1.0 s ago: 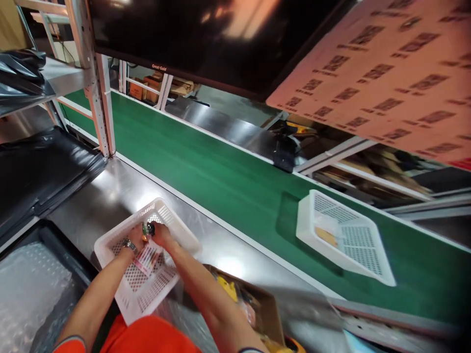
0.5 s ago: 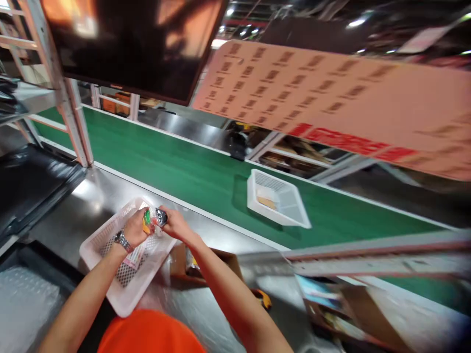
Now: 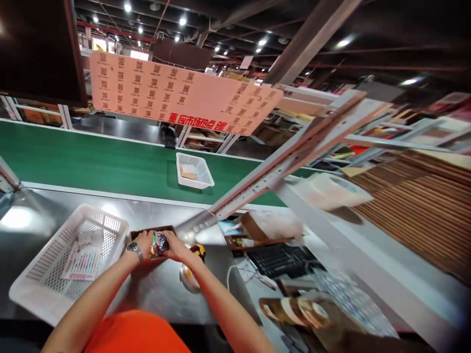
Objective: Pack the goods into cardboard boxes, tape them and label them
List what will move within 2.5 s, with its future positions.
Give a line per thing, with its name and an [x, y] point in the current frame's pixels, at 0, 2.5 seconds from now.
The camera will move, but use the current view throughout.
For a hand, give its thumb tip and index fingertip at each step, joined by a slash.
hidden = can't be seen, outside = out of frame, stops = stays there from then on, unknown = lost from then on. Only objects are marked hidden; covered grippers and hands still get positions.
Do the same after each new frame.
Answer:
bunch of small green, yellow and black goods: [158, 243] [145, 248]
left hand: [155, 256]/[154, 237] [95, 229]/[99, 232]
right hand: [163, 253]/[156, 235] [153, 246]/[149, 237]

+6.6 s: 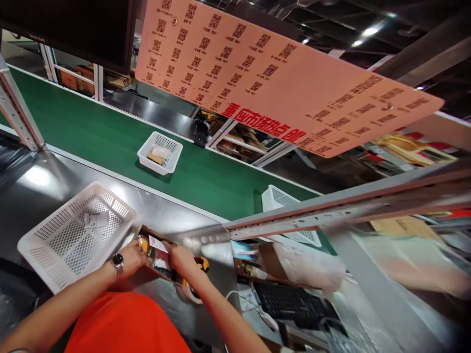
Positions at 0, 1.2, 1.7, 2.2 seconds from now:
clear packet with pink and white label: [159, 255] [161, 255] [159, 254] [151, 249]
left hand: [144, 261]/[146, 264] [154, 261]/[153, 255] [167, 258]/[158, 250] [143, 265]/[140, 243]

